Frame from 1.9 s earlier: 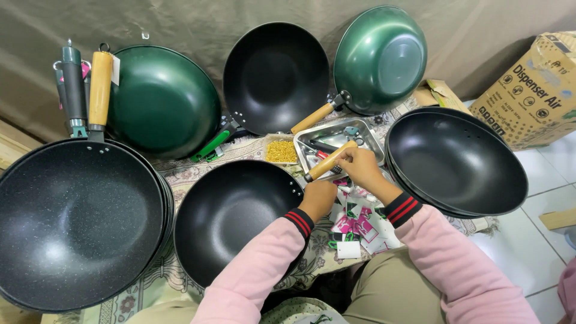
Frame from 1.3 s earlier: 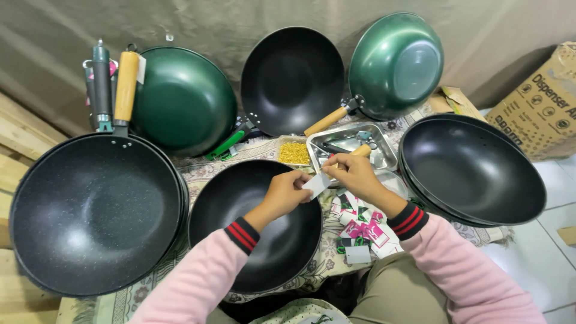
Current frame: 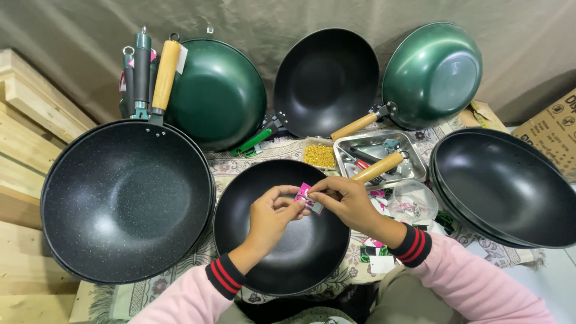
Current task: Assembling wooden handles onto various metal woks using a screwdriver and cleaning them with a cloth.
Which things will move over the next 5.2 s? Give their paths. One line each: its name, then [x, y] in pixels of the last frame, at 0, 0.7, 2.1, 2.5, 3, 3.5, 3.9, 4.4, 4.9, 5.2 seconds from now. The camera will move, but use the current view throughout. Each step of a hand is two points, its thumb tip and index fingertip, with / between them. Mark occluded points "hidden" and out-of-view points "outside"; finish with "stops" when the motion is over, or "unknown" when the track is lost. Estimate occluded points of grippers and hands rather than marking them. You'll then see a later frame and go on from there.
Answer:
pink and white paper tag: [309, 198] [310, 209] [306, 209] [304, 204] [302, 200] [298, 198] [297, 194] [299, 203] [297, 199] [302, 203]
left hand: [302, 203]/[298, 189] [304, 209]/[302, 197] [294, 199]/[301, 198] [301, 201]/[298, 196] [298, 198]/[292, 192] [291, 193]/[286, 184] [284, 196]/[279, 187] [279, 194]/[273, 184] [279, 192]/[275, 186] [285, 195]/[280, 191]
right hand: [312, 195]/[309, 191] [310, 197]/[307, 194] [310, 201]/[307, 200] [308, 204]/[307, 202] [307, 201]/[306, 199] [310, 198]/[308, 200] [309, 200]/[306, 198] [309, 202]/[306, 199] [311, 202]/[310, 196] [310, 200]/[310, 195]

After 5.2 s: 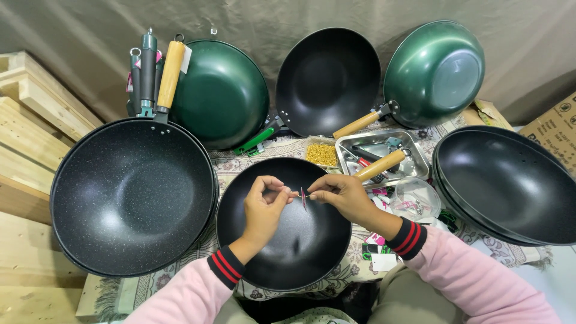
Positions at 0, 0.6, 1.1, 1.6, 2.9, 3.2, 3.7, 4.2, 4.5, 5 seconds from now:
black wok with wooden handle: [284, 223] [284, 223] [284, 223] [285, 223] [272, 268] [268, 264] [267, 256] stops
pink and white paper tag: [303, 198] [302, 203] [314, 211] [350, 182] [361, 174] stops
thin metal tag chain: [305, 195] [303, 197] [308, 197] [352, 167] [353, 157] [352, 156] [351, 154] [355, 154] stops
left hand: [286, 190]/[282, 186] [299, 197]/[293, 192] [307, 197]/[300, 190] [332, 179]/[329, 160] [323, 196]/[301, 208] [317, 188]/[303, 194] [351, 160]/[349, 145] [354, 164]/[352, 152] [354, 162]/[354, 151] [359, 153]/[357, 150]
right hand: [312, 196]/[311, 191] [308, 202]/[306, 195] [311, 201]/[309, 199] [356, 163]/[357, 161] [353, 159]/[354, 158] [354, 158]/[354, 157] [353, 156]/[352, 154] [355, 153]/[352, 152] stops

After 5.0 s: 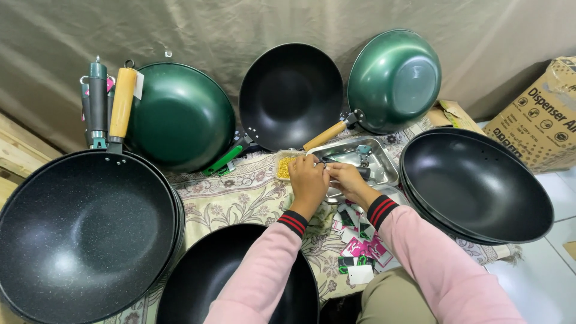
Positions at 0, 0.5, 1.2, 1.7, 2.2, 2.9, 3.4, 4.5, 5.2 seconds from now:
left hand: [325, 171]/[323, 168] [325, 168]/[322, 167] [320, 166]/[317, 169] [320, 164]/[323, 167] [320, 164]/[320, 166] [325, 166]/[320, 160] [325, 166]/[319, 158] [325, 167]/[319, 160] [321, 168]/[313, 159]
right hand: [325, 168]/[322, 167] [325, 169]/[322, 169] [329, 172]/[325, 169] [335, 175]/[333, 175] [329, 173]/[334, 168] [329, 166]/[332, 160] [328, 164]/[333, 152] [329, 170]/[326, 152] [328, 172]/[328, 168]

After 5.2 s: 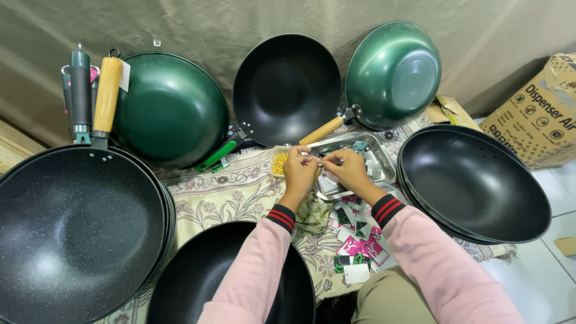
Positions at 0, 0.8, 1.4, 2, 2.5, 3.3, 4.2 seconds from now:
left hand: [318, 160]/[310, 152] [322, 164]/[318, 160] [325, 159]/[324, 162] [322, 165]/[315, 159] [323, 167]/[313, 157] [307, 200]/[296, 177] [294, 217]/[280, 222]
right hand: [325, 165]/[325, 161] [325, 165]/[323, 165] [324, 165]/[326, 165] [324, 164]/[323, 164] [326, 165]/[324, 163] [324, 178]/[323, 177] [305, 225]/[303, 212]

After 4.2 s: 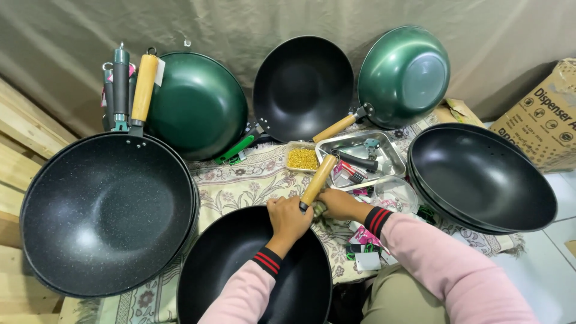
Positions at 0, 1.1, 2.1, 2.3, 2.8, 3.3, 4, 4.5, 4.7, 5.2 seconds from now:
crumpled pale green cloth: [320, 210] [305, 182] [304, 184] [318, 163] [314, 175] [300, 190] [319, 171] [301, 192] [307, 186] [315, 177]
right hand: [323, 214]/[321, 202] [302, 187]/[310, 178] [306, 185]/[310, 182] [319, 161]/[327, 161] [312, 175]/[317, 173] [301, 192]/[308, 187] [318, 172]/[325, 168] [303, 199]/[308, 190] [309, 189]/[311, 184] [319, 181]/[314, 175]

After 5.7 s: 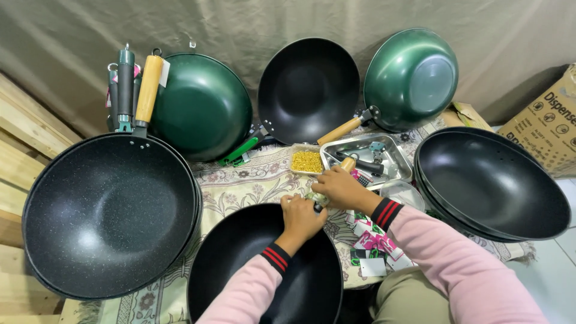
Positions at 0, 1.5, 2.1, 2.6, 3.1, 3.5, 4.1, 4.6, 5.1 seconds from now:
black wok with wooden handle: [265, 273] [283, 218] stops
crumpled pale green cloth: [317, 196] [329, 166] [297, 229] [260, 207] [276, 162] [252, 180] [293, 256] [295, 175] [323, 200]
left hand: [327, 208]/[312, 212] [250, 205]/[239, 170] [248, 205]/[234, 174] [251, 197]/[235, 174] [252, 190]/[236, 173] [251, 185]/[236, 173] [251, 188]/[234, 172] stops
right hand: [328, 203]/[318, 191] [338, 176]/[326, 161] [314, 247]/[289, 228] [252, 213]/[241, 213] [287, 168]/[284, 159] [251, 203]/[245, 184] [302, 261]/[296, 252] [307, 192]/[293, 176] [320, 221]/[304, 207]

